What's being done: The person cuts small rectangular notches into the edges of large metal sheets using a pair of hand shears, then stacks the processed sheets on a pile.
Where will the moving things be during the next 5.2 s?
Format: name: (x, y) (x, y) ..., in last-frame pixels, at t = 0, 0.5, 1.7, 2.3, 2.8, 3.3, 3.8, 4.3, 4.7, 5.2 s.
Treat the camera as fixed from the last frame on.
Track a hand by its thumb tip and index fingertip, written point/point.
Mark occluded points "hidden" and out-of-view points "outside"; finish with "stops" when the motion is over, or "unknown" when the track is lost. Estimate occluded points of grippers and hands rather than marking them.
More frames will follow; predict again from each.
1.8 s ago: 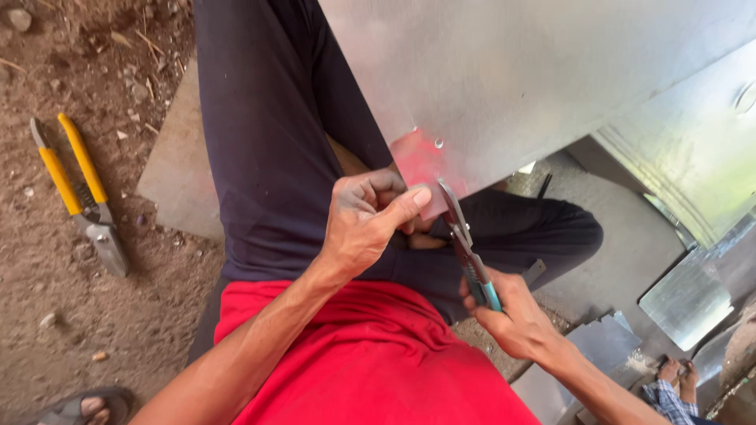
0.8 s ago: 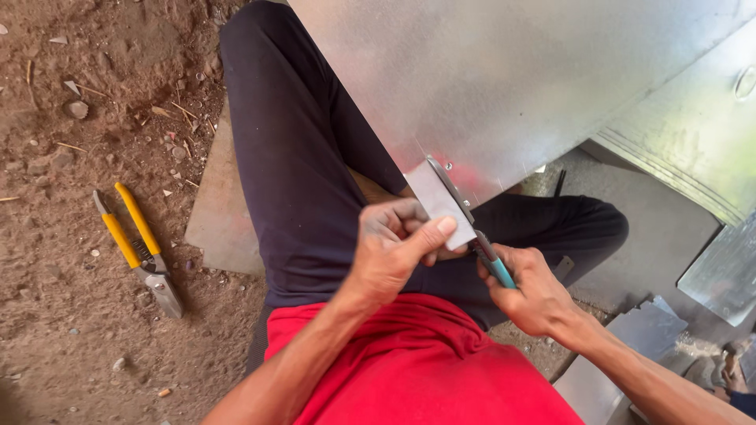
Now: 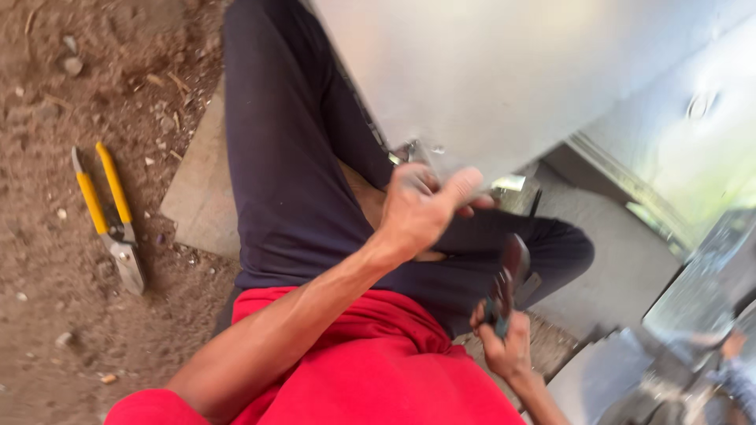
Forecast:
teal-handled hand shears: (504, 289) (458, 205) (507, 299) (518, 302) (538, 291) (489, 320) (502, 216) (476, 174) (482, 169) (429, 180)
large metal sheet with corner holes: (496, 65) (437, 47) (511, 115) (579, 173) (539, 151) (430, 69) (441, 37) (409, 38) (397, 40) (396, 55)
left hand: (479, 173)/(480, 193) (359, 162)/(367, 143) (545, 232)/(541, 230) (600, 259)/(595, 259) (568, 261)/(566, 257) (393, 167)/(392, 160) (377, 137)/(359, 121) (396, 121)/(404, 112) (395, 119)/(400, 109) (400, 142)/(406, 126)
right hand: (483, 328)/(479, 320) (497, 268)/(464, 234) (483, 358)/(471, 311) (498, 340)/(497, 308) (518, 314)/(505, 306) (485, 351)/(486, 341) (502, 265)/(489, 256) (511, 236)/(477, 205) (517, 213)/(508, 206) (408, 259)/(398, 219)

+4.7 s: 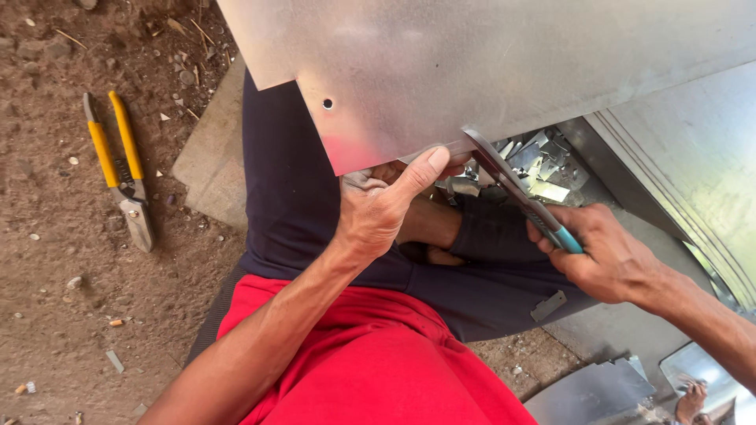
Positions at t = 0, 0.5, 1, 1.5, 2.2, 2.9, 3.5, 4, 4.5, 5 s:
teal-handled hand shears: (520, 195) (462, 210) (503, 201) (493, 201) (454, 214) (410, 232) (485, 340) (504, 356) stops
large metal sheet with corner holes: (449, 65) (440, 70) (458, 71) (450, 70) (436, 75) (475, 94) (475, 83) (472, 54) (497, 8) (494, 9)
left hand: (436, 161)/(442, 147) (435, 172)/(444, 154) (411, 169)/(408, 157) (411, 161)/(411, 149) (413, 171)/(409, 158) (384, 176)/(380, 169) (498, 175)/(482, 160) (476, 163)/(461, 151) (457, 149)/(455, 142) (457, 227)/(458, 181)
right hand: (554, 251)/(543, 237) (433, 302)/(422, 249) (524, 258)/(512, 228) (539, 261)/(524, 246) (459, 277)/(462, 261) (416, 291)/(403, 257) (490, 376)/(494, 363) (540, 180)/(564, 160) (522, 139)/(534, 136) (525, 154)/(532, 151)

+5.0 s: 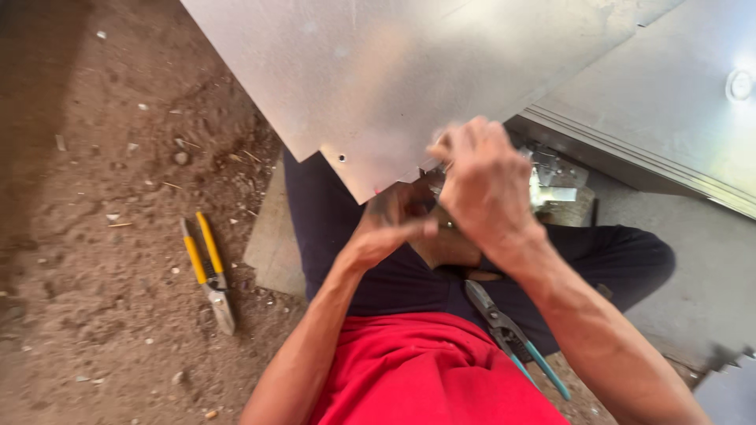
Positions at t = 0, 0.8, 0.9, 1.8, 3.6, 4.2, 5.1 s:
large metal sheet with corner holes: (396, 71) (432, 101) (441, 106) (538, 78) (568, 208) (505, 125) (519, 132)
left hand: (435, 228)/(432, 195) (388, 147)/(383, 152) (424, 168)/(414, 180) (445, 125)/(438, 144) (449, 167)/(461, 172) (327, 170)/(328, 189) (520, 273)/(589, 259)
right hand: (443, 150)/(447, 146) (562, 265)/(567, 263) (551, 284)/(553, 281) (426, 272)/(423, 260) outside (660, 322)/(645, 320) (647, 275)/(643, 272)

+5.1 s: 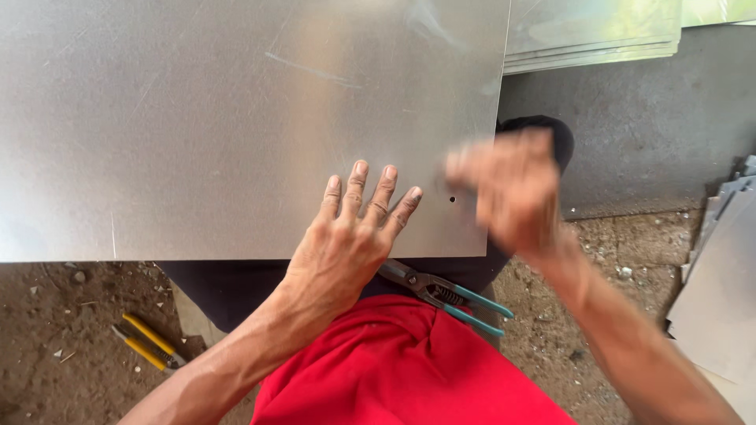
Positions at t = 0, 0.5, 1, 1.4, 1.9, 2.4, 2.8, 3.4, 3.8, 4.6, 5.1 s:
teal-handled hand shears: (437, 292) (437, 292) (437, 292) (437, 292) (437, 292) (437, 292) (437, 292) (437, 292) (449, 320) (183, 402) (229, 367)
large metal sheet with corner holes: (254, 130) (252, 130) (301, 111) (294, 127) (290, 126) (281, 134) (280, 145) (282, 158) (342, 169) (183, 260) (207, 250)
small dark metal template: hidden hidden (485, 249) (516, 228) (547, 230) (577, 232) (510, 230) (520, 227) stops
left hand: (364, 244)/(410, 194) (367, 246)/(412, 193) (368, 216)/(429, 163) (389, 228)/(443, 167) (390, 230)/(446, 170) (398, 245)/(441, 171) (397, 257)/(439, 178) (428, 276)/(438, 245) (393, 236)/(383, 213) (231, 350)/(240, 330) (199, 344)/(213, 321)
right hand: (466, 177)/(459, 178) (504, 192)/(485, 194) (482, 258)/(487, 247) (518, 240)/(526, 228) (447, 250)/(454, 245) (559, 229)/(560, 220) (510, 230)/(513, 218) (491, 256)/(519, 232) (507, 334)/(507, 318) (393, 355)/(364, 313) (411, 316)/(405, 310)

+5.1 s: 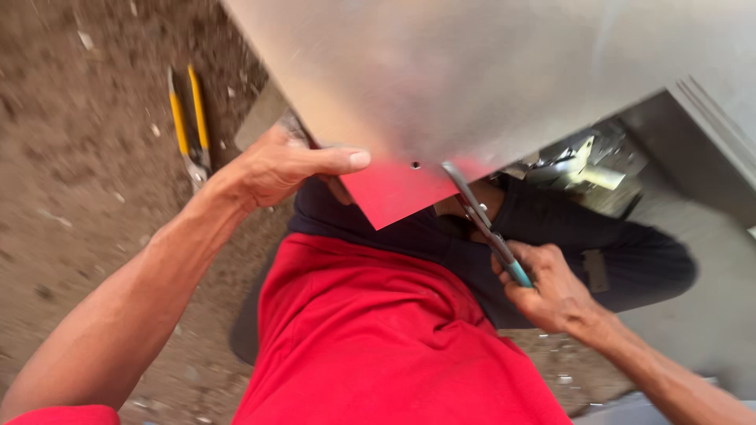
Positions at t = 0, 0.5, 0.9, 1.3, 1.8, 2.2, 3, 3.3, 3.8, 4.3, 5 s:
teal-handled hand shears: (484, 227) (637, 325) (632, 324) (618, 317) (676, 300) (699, 297) (599, 312) (662, 337) (711, 289) (715, 286) (552, 256)
large metal sheet with corner holes: (455, 77) (560, 119) (615, 183) (595, 172) (595, 154) (588, 145) (538, 58) (603, 49) (636, 77) (625, 96) (499, 44)
left hand: (356, 157)/(364, 143) (598, 238)/(591, 239) (641, 273)/(631, 272) (625, 268)/(615, 257) (622, 261)/(615, 258) (619, 266)/(616, 263) (618, 220)/(610, 204) (590, 214)/(586, 194) (656, 234)/(653, 224) (651, 240)/(651, 228) (435, 140)/(434, 118)
right hand: (512, 283)/(503, 273) (518, 363)/(504, 306) (534, 372)/(530, 307) (521, 337)/(517, 319) (557, 325)/(548, 299) (565, 316)/(552, 288) (493, 325)/(488, 313) (522, 336)/(516, 316) (561, 295)/(557, 261) (574, 298)/(567, 279) (537, 327)/(517, 282)

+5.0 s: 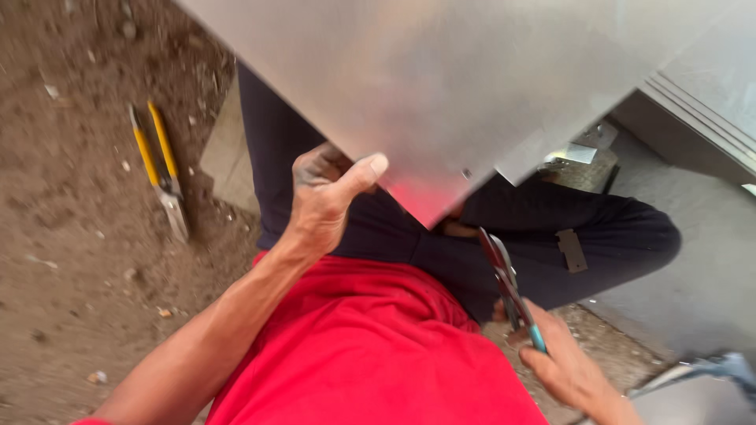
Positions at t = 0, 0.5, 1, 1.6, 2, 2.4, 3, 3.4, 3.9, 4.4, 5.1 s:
teal-handled hand shears: (508, 287) (405, 234) (401, 231) (389, 219) (405, 250) (446, 226) (493, 265) (500, 270) (492, 271) (497, 277) (516, 253)
large metal sheet with corner holes: (437, 83) (343, 64) (343, 53) (339, 42) (359, 53) (343, 50) (461, 80) (468, 97) (450, 86) (448, 90) (460, 81)
left hand: (387, 179)/(387, 157) (316, 197)/(305, 131) (311, 202)/(307, 133) (278, 197)/(308, 156) (322, 186)/(327, 164) (321, 197)/(323, 172) (548, 203)/(550, 203) (544, 212)/(548, 214) (499, 188)/(500, 189) (493, 195)/(497, 194) (524, 192)/(523, 191)
right hand: (525, 349)/(503, 302) (428, 303)/(402, 240) (421, 290)/(411, 272) (409, 271)/(408, 263) (412, 310)/(410, 303) (432, 321)/(423, 302) (450, 318)/(444, 276) (460, 323)/(457, 284) (472, 334)/(459, 293) (488, 338)/(480, 320) (481, 306)/(483, 293)

